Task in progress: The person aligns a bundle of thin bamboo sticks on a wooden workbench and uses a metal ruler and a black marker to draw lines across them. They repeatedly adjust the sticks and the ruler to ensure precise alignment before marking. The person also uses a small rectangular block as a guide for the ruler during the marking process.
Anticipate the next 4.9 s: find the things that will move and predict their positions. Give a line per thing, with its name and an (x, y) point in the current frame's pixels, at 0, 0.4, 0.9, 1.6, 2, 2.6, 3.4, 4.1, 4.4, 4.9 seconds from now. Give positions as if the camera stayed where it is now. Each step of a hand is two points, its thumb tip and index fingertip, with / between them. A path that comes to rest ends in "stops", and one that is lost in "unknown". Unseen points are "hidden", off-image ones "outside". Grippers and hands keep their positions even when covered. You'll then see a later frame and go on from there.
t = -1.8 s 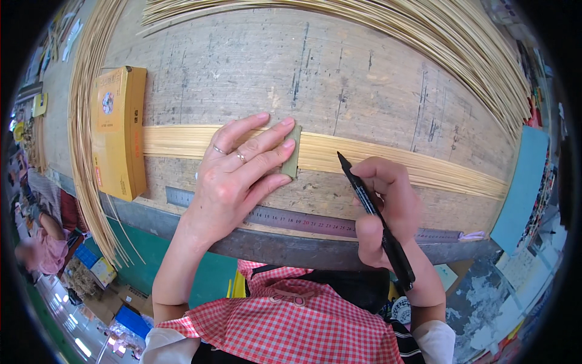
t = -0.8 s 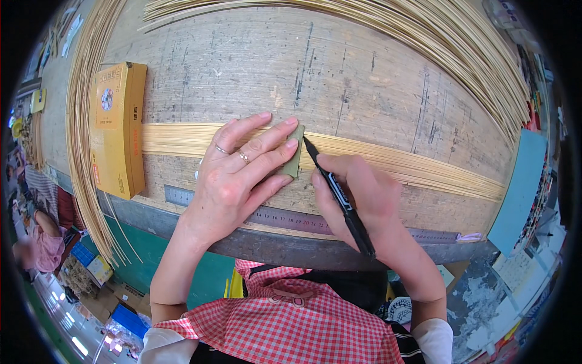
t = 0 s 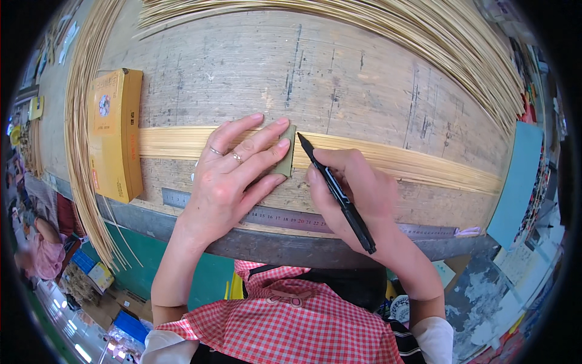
black marker: (337, 193) (334, 190) (436, 203) (426, 195) (423, 193) (424, 192) (422, 192) (418, 189) (433, 193) (429, 201)
small green rectangular block: (286, 151) (284, 151) (283, 151) (267, 149) (267, 149) (265, 150) (277, 151) (385, 161) stops
bundle of thin bamboo sticks: (314, 148) (316, 150) (318, 153) (350, 156) (352, 155) (354, 156) (358, 157) (394, 161) stops
right hand: (309, 174)/(318, 155) (306, 173)/(316, 154) (398, 189)/(399, 164) (417, 197)/(411, 168) (415, 197)/(406, 165) (417, 193)/(407, 169) (417, 196)/(410, 166) (412, 193)/(407, 165) (414, 197)/(417, 163) (416, 185)/(421, 170)

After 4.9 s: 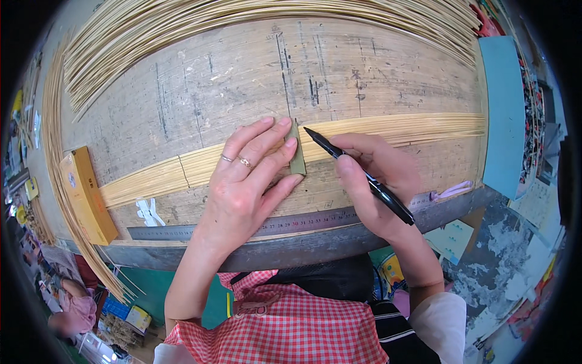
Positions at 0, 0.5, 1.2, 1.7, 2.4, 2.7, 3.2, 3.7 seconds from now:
black marker: (360, 176) (352, 173) (364, 211) (441, 150) (432, 162) (434, 154) (431, 164) (429, 159)
small green rectangular block: (296, 148) (298, 148) (298, 147) (290, 147) (286, 149) stops
left hand: (288, 182)/(295, 143) (287, 180)/(295, 144) (289, 178)/(293, 143) (282, 177)/(289, 142) (278, 179)/(286, 143) (278, 179)/(287, 144) (278, 180)/(288, 144) (274, 178)/(284, 144)
right hand: (335, 162)/(335, 142) (324, 161)/(328, 141) (343, 200)/(341, 177) (431, 148)/(421, 120) (422, 165)/(417, 137) (423, 157)/(418, 137) (420, 161)/(420, 145) (423, 162)/(418, 134)

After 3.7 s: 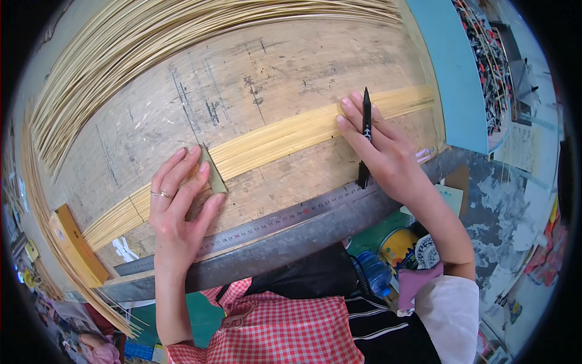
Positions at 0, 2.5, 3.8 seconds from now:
black marker: (366, 138) (382, 137) (405, 167)
small green rectangular block: (213, 169) (321, 123) (321, 123)
left hand: (213, 197)/(208, 166) (316, 149)/(313, 123) (319, 148)/(317, 121)
right hand: (360, 142)/(345, 115) (357, 128)/(348, 109) (386, 154)/(379, 125)

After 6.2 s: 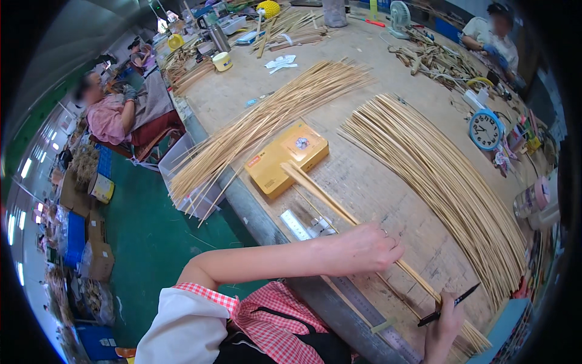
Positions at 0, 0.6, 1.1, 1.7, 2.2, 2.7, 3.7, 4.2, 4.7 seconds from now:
black marker: (449, 306) (448, 326) (444, 319) (434, 317) (446, 272) (436, 273) (420, 288) (422, 311) (422, 308)
bundle of thin bamboo sticks: (387, 252) (249, 123) (254, 130) (260, 114) (276, 117) stops
left hand: (378, 258)/(384, 253) (217, 145)/(212, 145) (221, 150)/(219, 140) (222, 151)/(215, 124) (358, 262)/(369, 253) (386, 294)/(393, 287) (317, 297)/(330, 286) (322, 266)/(344, 237) (323, 262)/(344, 233)
right hand: (442, 309)/(443, 296) (438, 312)/(451, 300) (434, 309)/(445, 294) (422, 307)/(430, 295) (435, 275)/(443, 263) (425, 276)/(434, 267) (404, 292)/(409, 277) (408, 321)/(412, 308) (407, 317)/(413, 306)

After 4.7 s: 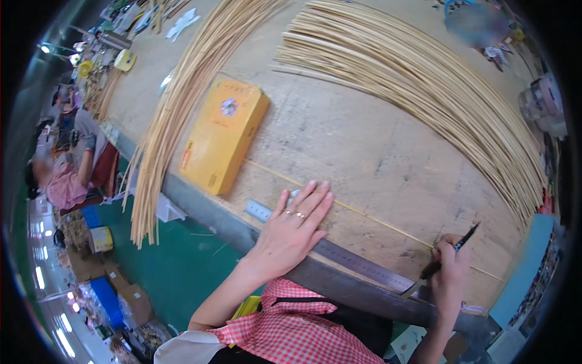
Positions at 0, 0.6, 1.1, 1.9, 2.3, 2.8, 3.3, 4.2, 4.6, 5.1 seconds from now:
black marker: (451, 251) (486, 162) (474, 235) (460, 254) (482, 214) (490, 208) (464, 246) (477, 237) (464, 254) (485, 206)
thin bamboo stick: hidden hidden (372, 187) (378, 220) (373, 219) (373, 219) (373, 219) hidden hidden hidden
thin bamboo stick: hidden hidden (400, 135) (400, 135) (400, 135) (392, 152) (382, 211) (377, 216) hidden hidden
thin bamboo stick: hidden hidden (405, 137) (405, 137) (405, 137) (405, 137) (405, 137) (381, 192) (383, 214) hidden
right hand: (437, 264)/(440, 252) (477, 163)/(479, 155) (463, 237)/(462, 227) (448, 265)/(447, 248) (464, 217)/(466, 206) (478, 214)/(475, 194) (453, 256)/(448, 236) (464, 245)/(462, 230) (454, 262)/(450, 242) (470, 211)/(472, 195)

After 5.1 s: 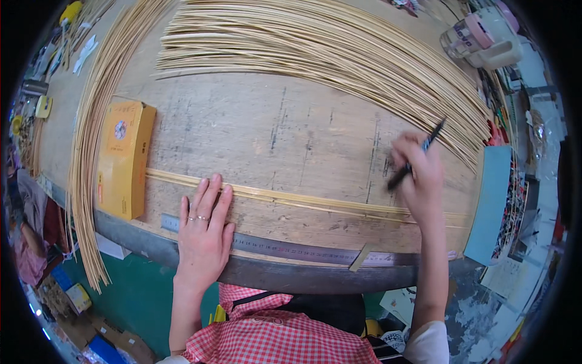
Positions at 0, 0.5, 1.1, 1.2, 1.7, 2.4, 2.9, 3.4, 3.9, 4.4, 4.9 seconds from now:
black marker: (417, 155) (409, 98) (415, 204) (412, 201) (406, 186) (433, 150) (408, 195) (399, 94) (420, 183) (401, 191) (400, 86)
thin bamboo stick: hidden (314, 79) (301, 187) (302, 186) hidden hidden hidden hidden hidden hidden hidden
thin bamboo stick: hidden hidden hidden hidden hidden (310, 118) (307, 186) hidden hidden hidden hidden
thin bamboo stick: hidden hidden hidden hidden hidden hidden hidden (320, 75) (310, 164) (300, 186) hidden
left hand: (224, 226)/(227, 187) (225, 228)/(229, 189) (233, 226)/(235, 188) (232, 227)/(233, 189) (224, 229)/(229, 190) (231, 228)/(233, 188) (233, 226)/(235, 187) (228, 227)/(233, 188) (236, 226)/(237, 188) (233, 227)/(234, 188) (230, 225)/(233, 188)
right hand: (401, 164)/(399, 147) (401, 103)/(397, 98) (404, 214)/(399, 205) (402, 215)/(396, 205) (396, 198)/(391, 188) (417, 158)/(415, 148) (398, 211)/(390, 200) (391, 108)/(386, 96) (410, 194)/(400, 182) (397, 202)/(384, 190) (391, 93)/(387, 86)

